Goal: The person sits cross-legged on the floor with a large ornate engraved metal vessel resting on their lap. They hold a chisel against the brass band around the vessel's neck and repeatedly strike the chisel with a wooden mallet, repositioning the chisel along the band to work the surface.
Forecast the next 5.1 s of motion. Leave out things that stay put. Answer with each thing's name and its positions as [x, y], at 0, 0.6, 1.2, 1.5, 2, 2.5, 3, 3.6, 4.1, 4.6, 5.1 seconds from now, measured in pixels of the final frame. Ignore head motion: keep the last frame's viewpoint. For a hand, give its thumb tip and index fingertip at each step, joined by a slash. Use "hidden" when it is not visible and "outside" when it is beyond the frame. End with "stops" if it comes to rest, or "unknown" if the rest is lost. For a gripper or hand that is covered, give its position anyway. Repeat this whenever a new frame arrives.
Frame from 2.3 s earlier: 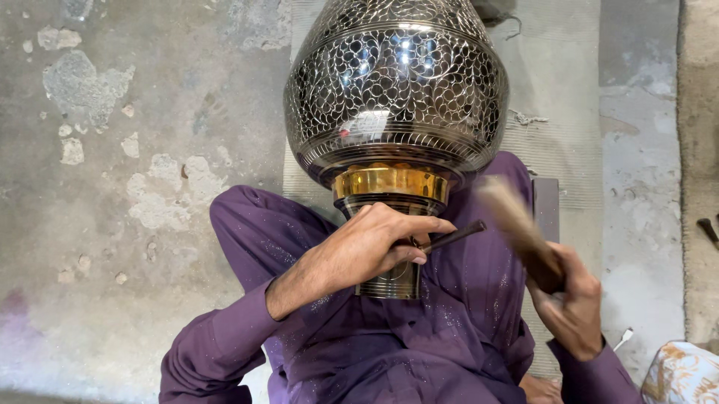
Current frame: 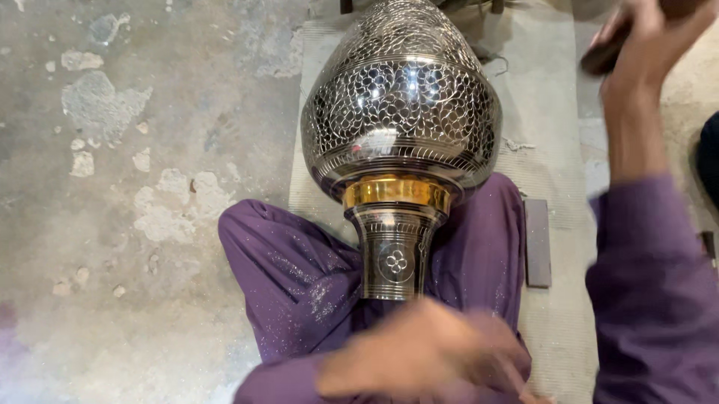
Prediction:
dark metal chisel: hidden [381, 194] [400, 192] [408, 201] [411, 202] [437, 212] [438, 216] [445, 218] [442, 218] stops
wooden mallet stick: hidden [568, 260] [598, 222] [584, 227] [561, 206] [552, 191] [523, 209] [577, 183] [569, 192] [566, 197] [548, 214]
left hand: [471, 337]/[486, 315] [391, 213]/[387, 172] [400, 226]/[403, 173] [400, 231]/[409, 179] [406, 232]/[411, 184] [417, 236]/[442, 195] [424, 237]/[449, 195] [423, 241]/[449, 198] [421, 242]/[446, 201] [419, 244]/[444, 203] [418, 244]/[440, 203]

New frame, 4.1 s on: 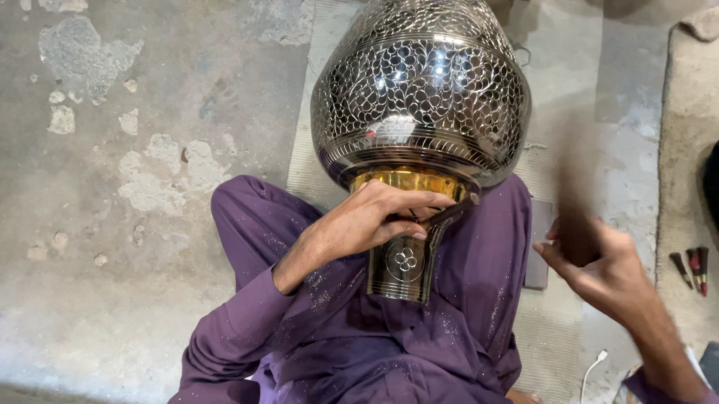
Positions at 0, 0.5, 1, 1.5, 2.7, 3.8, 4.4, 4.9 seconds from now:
dark metal chisel: [448, 213] [446, 216] [442, 215] [408, 193] [420, 195] [448, 213] [467, 242] [429, 194]
wooden mallet stick: [576, 196] [571, 200] [550, 216] [556, 196] [519, 138] [519, 214] [619, 259] [534, 186]
left hand: [424, 235]/[454, 196] [421, 238]/[452, 198] [420, 237]/[448, 198] [414, 220]/[405, 176] [421, 228]/[416, 177] [432, 240]/[453, 197] [430, 252]/[469, 227] [423, 228]/[426, 181]
right hand: [542, 247]/[556, 229] [556, 254]/[569, 232] [562, 258]/[574, 241] [560, 242]/[580, 206] [567, 195]/[557, 128] [544, 257]/[555, 215] [531, 272]/[555, 249] [556, 233]/[564, 179]

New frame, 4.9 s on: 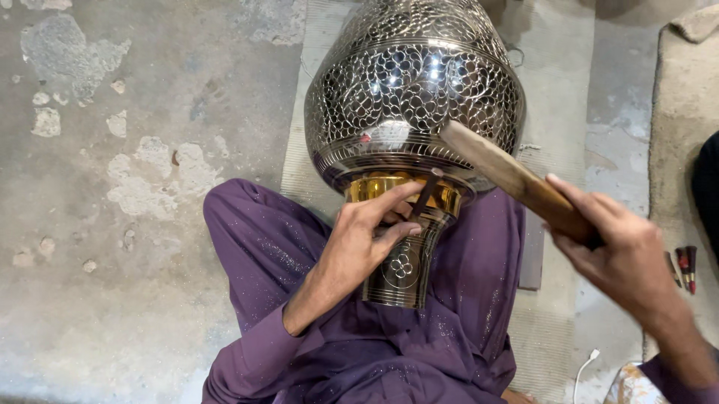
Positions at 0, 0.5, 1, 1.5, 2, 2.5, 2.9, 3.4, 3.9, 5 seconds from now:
dark metal chisel: [424, 198] [420, 196] [398, 202] [402, 204] [441, 221] [457, 241] [430, 201] [438, 209] [438, 210] [397, 205]
wooden mallet stick: [528, 187] [532, 157] [460, 154] [470, 161] [512, 203] [534, 242] [557, 216] [585, 200] [512, 183] [455, 147]
left hand: [419, 231]/[421, 184] [419, 231]/[417, 184] [409, 229]/[391, 189] [413, 231]/[397, 191] [427, 247]/[442, 202] [429, 259]/[463, 224] [420, 233]/[434, 190] [421, 235]/[437, 195] [424, 238]/[434, 193] [408, 233]/[391, 192]
right hand: [549, 234]/[558, 181] [566, 191]/[542, 133] [531, 168]/[491, 109] [541, 179]/[506, 120] [551, 235]/[559, 193] [554, 269]/[573, 239] [564, 257]/[579, 210] [574, 228]/[579, 181] [567, 213]/[566, 156] [551, 151]/[500, 113]

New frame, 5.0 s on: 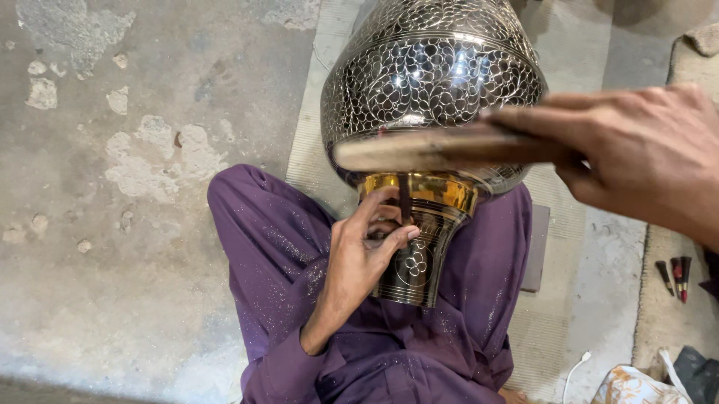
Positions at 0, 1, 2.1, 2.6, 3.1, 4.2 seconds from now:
dark metal chisel: [404, 201] [413, 202] [466, 244] [449, 212] [449, 218] [408, 199]
wooden mallet stick: [466, 146] [480, 154] [565, 251] [539, 203] [533, 202] [493, 122]
left hand: [414, 230]/[399, 188] [420, 234]/[407, 192] [431, 256]/[466, 227] [430, 243]/[450, 200] [430, 243]/[450, 202] [417, 231]/[403, 190]
right hand: [563, 156]/[515, 115] [563, 178]/[529, 127] [558, 254]/[577, 238] [571, 248]/[578, 198] [574, 239]/[591, 192] [572, 160]/[533, 109]

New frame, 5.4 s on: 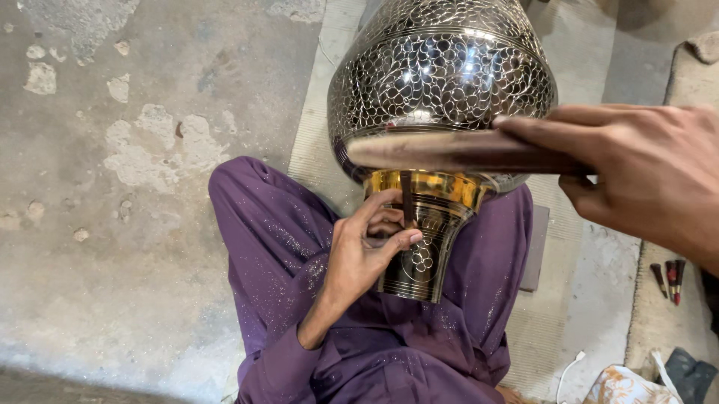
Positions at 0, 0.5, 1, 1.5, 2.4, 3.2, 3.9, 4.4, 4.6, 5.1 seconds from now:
dark metal chisel: [408, 201] [444, 215] [461, 249] [431, 201] [446, 212] [427, 202] [389, 207] [374, 221] [373, 223] [393, 214]
wooden mallet stick: [483, 151] [521, 188] [570, 259] [567, 196] [526, 192] [517, 163] [459, 138] [401, 135] [373, 126] [418, 115]
left hand: [418, 234]/[401, 190] [426, 247]/[438, 202] [431, 265]/[467, 238] [421, 233]/[429, 187] [427, 243]/[444, 199] [418, 235]/[421, 191] [404, 230]/[387, 194] [402, 237]/[372, 211] [402, 239]/[373, 213] [409, 238]/[389, 202]
right hand: [562, 170]/[517, 130] [575, 232]/[568, 177] [570, 270]/[580, 245] [592, 247]/[601, 189] [588, 231]/[588, 168] [591, 202]/[561, 147] [524, 132]/[477, 88] [497, 127]/[431, 110] [475, 131]/[416, 114] [517, 152]/[472, 107]

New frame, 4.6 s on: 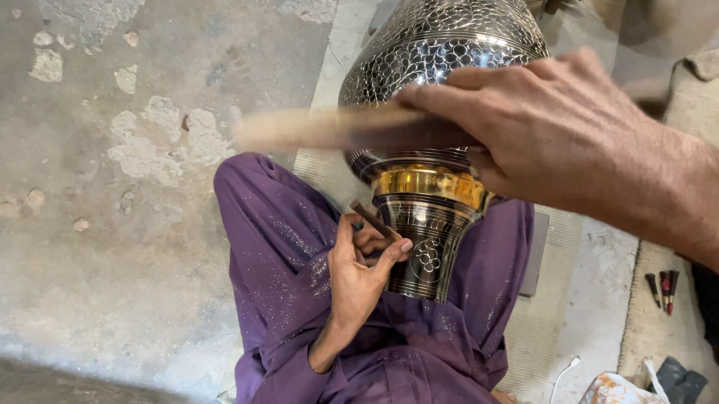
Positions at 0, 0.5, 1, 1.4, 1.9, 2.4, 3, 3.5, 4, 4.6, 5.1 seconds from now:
dark metal chisel: [376, 223] [397, 215] [421, 215] [446, 230] [459, 260] [430, 217] [417, 209] [412, 212] [394, 215] [440, 229] [461, 270]
wooden mallet stick: [382, 127] [426, 117] [536, 116] [524, 209] [549, 257] [552, 262] [521, 153] [493, 151] [475, 155] [505, 169] [630, 272]
left hand: [405, 240]/[376, 213] [412, 239]/[393, 203] [421, 245]/[418, 202] [428, 257]/[445, 213] [432, 272]/[464, 245] [417, 248]/[432, 218] [415, 242]/[412, 195] [414, 245]/[408, 202] [405, 243]/[389, 202] [424, 259]/[434, 217] [430, 281]/[472, 262]
right hand: [483, 135]/[425, 117] [523, 157]/[480, 112] [559, 205]/[539, 142] [584, 247]/[573, 198] [584, 274]/[599, 253] [585, 272]/[593, 249] [582, 204]/[562, 149] [582, 175]/[541, 133] [569, 157]/[513, 128] [576, 228]/[565, 168] [565, 297]/[590, 271]

